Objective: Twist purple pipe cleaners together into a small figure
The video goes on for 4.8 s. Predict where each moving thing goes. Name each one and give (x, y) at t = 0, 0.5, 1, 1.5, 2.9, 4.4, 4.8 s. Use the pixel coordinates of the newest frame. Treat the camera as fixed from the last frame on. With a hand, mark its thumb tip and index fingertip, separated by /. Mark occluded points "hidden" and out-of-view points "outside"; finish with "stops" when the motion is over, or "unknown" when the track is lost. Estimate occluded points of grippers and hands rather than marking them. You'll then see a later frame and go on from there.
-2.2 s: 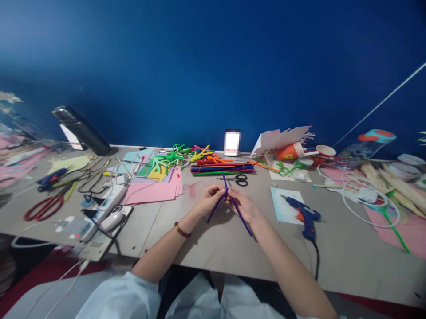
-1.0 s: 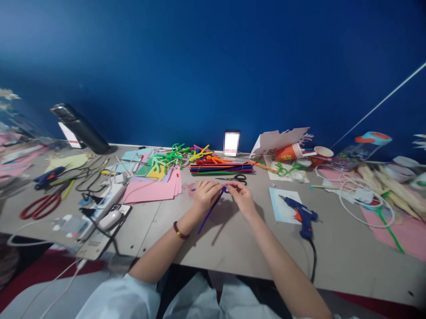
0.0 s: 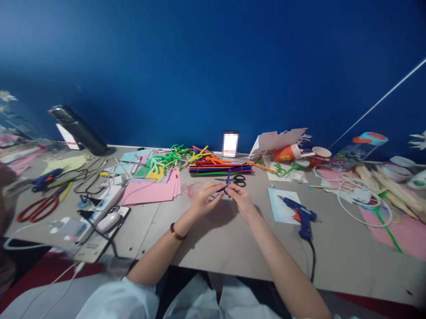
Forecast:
left hand: (222, 194)/(228, 186) (222, 191)/(223, 189) (221, 191)/(223, 190) (221, 192)/(222, 193) (217, 187)/(219, 189) (222, 191)/(224, 187) (223, 192)/(221, 191)

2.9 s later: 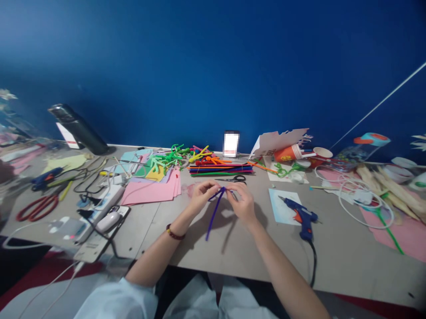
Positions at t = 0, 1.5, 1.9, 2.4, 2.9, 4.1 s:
left hand: (218, 187)/(219, 189) (222, 191)/(225, 187) (223, 192)/(221, 191) (224, 194)/(221, 193) (221, 194)/(223, 193) (224, 196)/(228, 196)

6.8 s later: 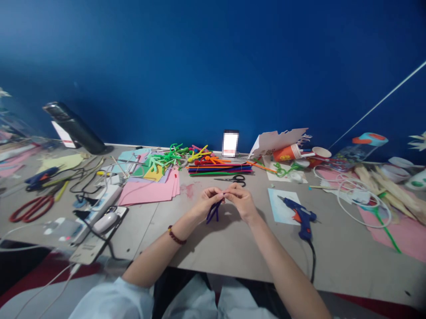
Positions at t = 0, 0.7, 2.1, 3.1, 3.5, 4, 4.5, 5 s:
purple pipe cleaner figure: (220, 199) (224, 196) (225, 195) (226, 195) (227, 192) (229, 193) (223, 194) (223, 196)
right hand: (224, 194)/(222, 193) (227, 190)/(225, 186) (228, 189)/(225, 187) (232, 186)/(230, 187) (233, 185)/(230, 184) (234, 185)/(232, 184) (228, 190)/(227, 187) (227, 192)/(226, 190)

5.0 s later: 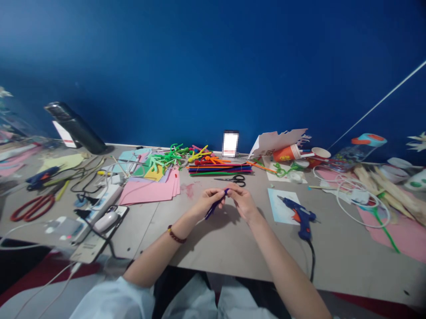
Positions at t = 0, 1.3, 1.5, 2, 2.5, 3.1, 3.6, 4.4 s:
left hand: (225, 192)/(226, 198) (225, 191)/(228, 196) (226, 192)/(226, 191) (225, 190)/(226, 192) (226, 193)/(225, 192) (226, 193)/(222, 189) (225, 192)/(221, 188) (224, 190)/(225, 194)

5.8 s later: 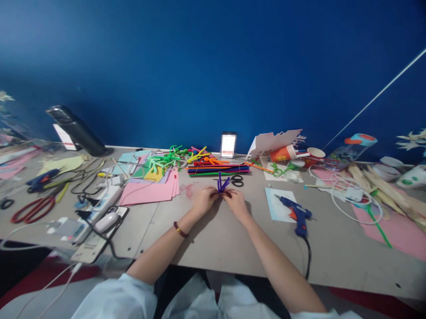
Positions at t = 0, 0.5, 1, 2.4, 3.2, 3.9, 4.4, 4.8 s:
left hand: (219, 195)/(221, 195) (217, 195)/(222, 195) (219, 194)/(219, 196) (216, 186)/(217, 185) (218, 188)/(218, 186) (218, 189)/(222, 186) (217, 190)/(222, 188) (215, 188)/(216, 187)
right hand: (222, 194)/(219, 194) (222, 193)/(217, 194) (222, 193)/(218, 194) (227, 189)/(227, 182) (221, 191)/(221, 190) stops

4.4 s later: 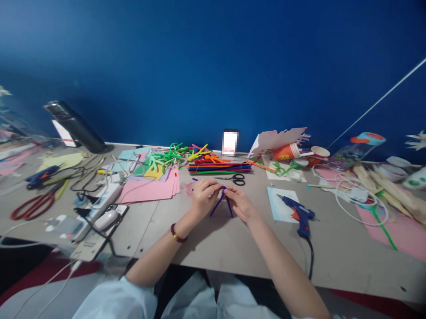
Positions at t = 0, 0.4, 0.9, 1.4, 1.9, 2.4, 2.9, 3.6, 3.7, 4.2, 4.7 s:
left hand: (219, 188)/(223, 187) (216, 186)/(218, 186) (212, 186)/(217, 185) (211, 186)/(217, 181) (197, 174)/(200, 172) (217, 192)/(223, 188) (217, 189)/(220, 188) (225, 194)/(225, 186) (224, 194)/(225, 186) (224, 192)/(224, 185) (223, 192)/(222, 189)

